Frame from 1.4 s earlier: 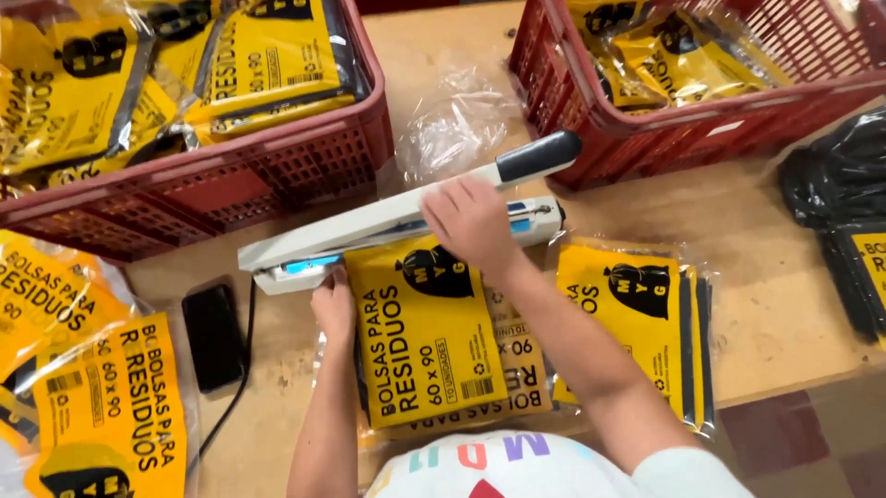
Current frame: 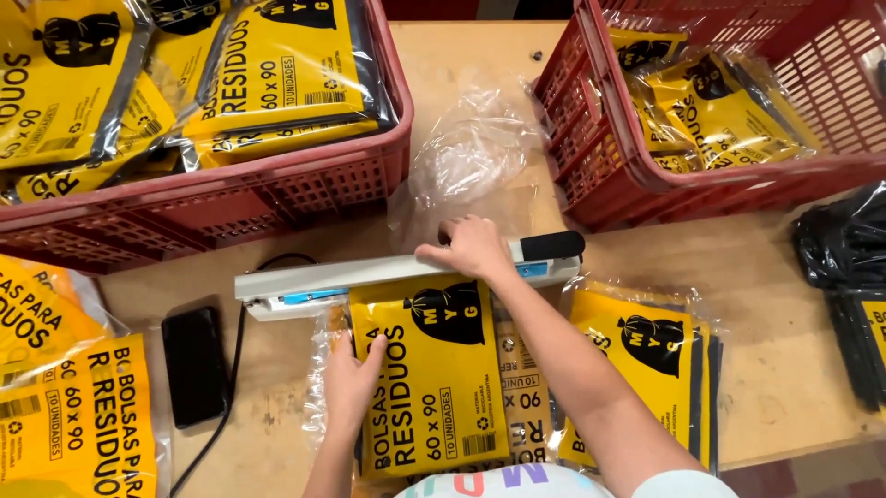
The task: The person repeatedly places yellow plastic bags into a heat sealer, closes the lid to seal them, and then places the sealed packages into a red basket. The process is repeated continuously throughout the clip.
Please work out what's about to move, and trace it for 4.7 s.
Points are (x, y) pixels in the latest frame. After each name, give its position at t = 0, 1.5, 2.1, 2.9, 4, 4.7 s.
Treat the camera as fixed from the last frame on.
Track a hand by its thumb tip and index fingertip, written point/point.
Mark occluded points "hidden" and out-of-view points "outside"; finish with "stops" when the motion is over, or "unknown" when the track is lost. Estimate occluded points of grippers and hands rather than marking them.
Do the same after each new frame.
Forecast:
white heat sealer lid with black handle: (413, 267) (431, 242) (431, 242) (431, 242) (421, 246) (410, 261)
yellow 60x90 trash bag packet: (426, 376) (614, 392) (639, 364) (638, 390) stops
yellow 60x90 trash bag packet: (284, 66) (284, 66) (303, 57) (422, 411) (421, 386) (417, 372)
left hand: (385, 339)/(376, 341) (365, 290)/(370, 285) (281, 86)/(288, 79) (408, 452)/(403, 424) (327, 312)/(333, 310) (330, 307)/(337, 311)
right hand: (413, 248)/(448, 252) (663, 384)/(667, 366) (644, 367)/(662, 354) (471, 336)/(469, 324) (441, 257)/(462, 274) (414, 243)/(442, 245)

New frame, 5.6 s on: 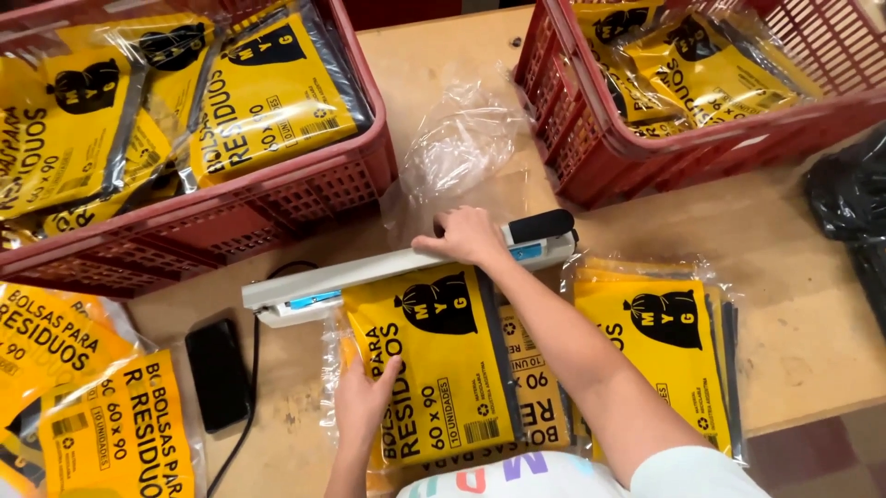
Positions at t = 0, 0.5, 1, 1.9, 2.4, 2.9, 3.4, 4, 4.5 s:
white heat sealer lid with black handle: (413, 260) (415, 256) (415, 241) stops
yellow 60x90 trash bag packet: (429, 362) (432, 363) (444, 365) (593, 355) (656, 351) stops
yellow 60x90 trash bag packet: (69, 125) (69, 125) (69, 125) (51, 129) (59, 119) (37, 86) (417, 372) (445, 405) (439, 384)
left hand: (400, 357)/(383, 357) (402, 370)/(386, 355) (408, 387)/(408, 373) (119, 165)/(110, 164) (116, 152)/(121, 146) outside (481, 464)/(474, 425) (375, 357)/(374, 350) (365, 317)/(365, 317)
right hand: (410, 238)/(449, 242) (418, 228)/(438, 232) (500, 324)/(524, 281) unknown

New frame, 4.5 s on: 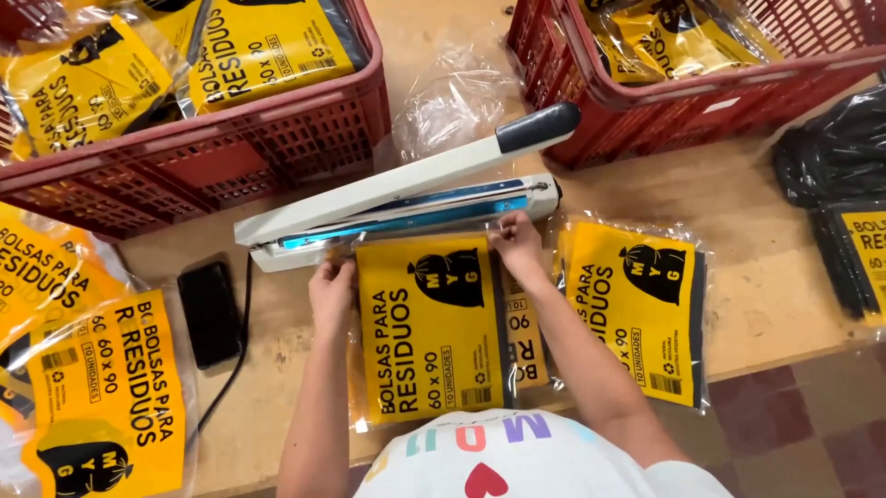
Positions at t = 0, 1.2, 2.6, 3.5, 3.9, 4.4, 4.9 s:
white heat sealer lid with black handle: (413, 177) (396, 205) (403, 198) (407, 176) stops
yellow 60x90 trash bag packet: (429, 325) (423, 300) (422, 303) (451, 330) (542, 332) (642, 306) (660, 303)
stack of yellow trash bag packets: (754, 377) (754, 377) (754, 377) (754, 377) (754, 377) (754, 377) (699, 363)
left hand: (358, 263)/(358, 264) (349, 251)/(350, 259) (397, 290)/(368, 292) (408, 333)/(399, 322) (485, 322)/(481, 313) (601, 319)/(567, 291) (622, 287)/(597, 276)
right hand: (488, 236)/(496, 226) (393, 187)/(427, 188) (398, 183)/(416, 170) (525, 242)/(522, 247) (652, 303)/(640, 284) (695, 294)/(711, 283) (686, 327)/(678, 320)

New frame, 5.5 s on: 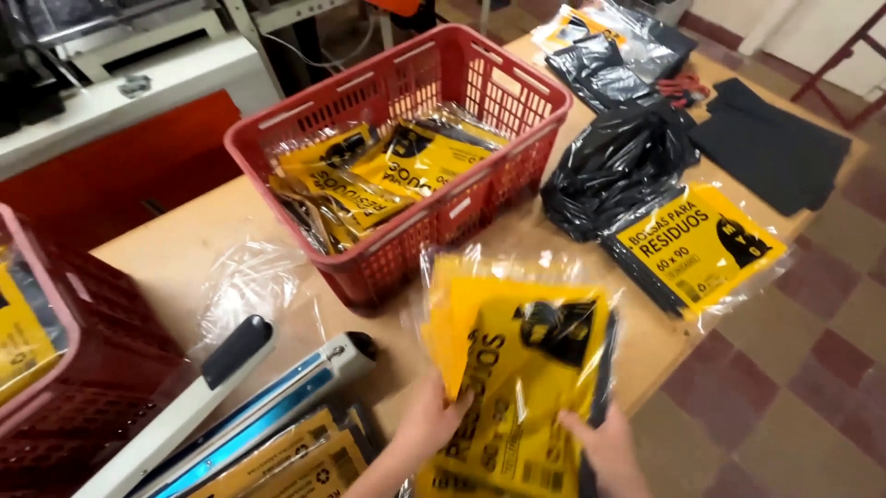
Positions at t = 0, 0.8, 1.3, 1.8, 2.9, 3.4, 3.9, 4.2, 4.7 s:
white heat sealer lid with black handle: (173, 422) (173, 422) (173, 422) (173, 422) (173, 422) (173, 422) (176, 440) (183, 446) (177, 451)
yellow 60x90 trash bag packet: (523, 380) (337, 173) stops
stack of yellow trash bag packets: (509, 408) (344, 216) stops
left hand: (471, 391)/(463, 372) (182, 247)/(160, 224) outside outside outside outside outside outside outside
right hand: (562, 413)/(580, 402) (433, 169)/(438, 135) unknown

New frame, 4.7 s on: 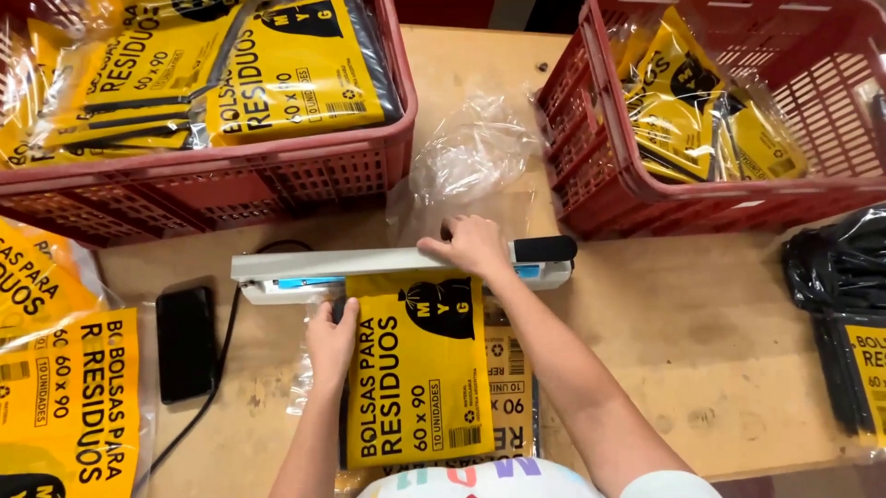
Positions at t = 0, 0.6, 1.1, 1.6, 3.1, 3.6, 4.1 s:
white heat sealer lid with black handle: (404, 260) (405, 259) (409, 255) (423, 253) stops
yellow 60x90 trash bag packet: (418, 367) (415, 366) (419, 370) (414, 372) (707, 125) stops
yellow 60x90 trash bag packet: (155, 58) (155, 58) (155, 58) (155, 58) (137, 54) (153, 45) (210, 60)
left hand: (363, 303)/(357, 317) (362, 316)/(357, 325) (370, 341)/(345, 331) (355, 371)/(351, 372) (202, 108)/(199, 94) (209, 91)/(207, 78) (162, 63)/(158, 55)
right hand: (417, 245)/(450, 246) (418, 242)/(449, 246) (433, 221)/(446, 224) (470, 329)/(506, 295) unknown

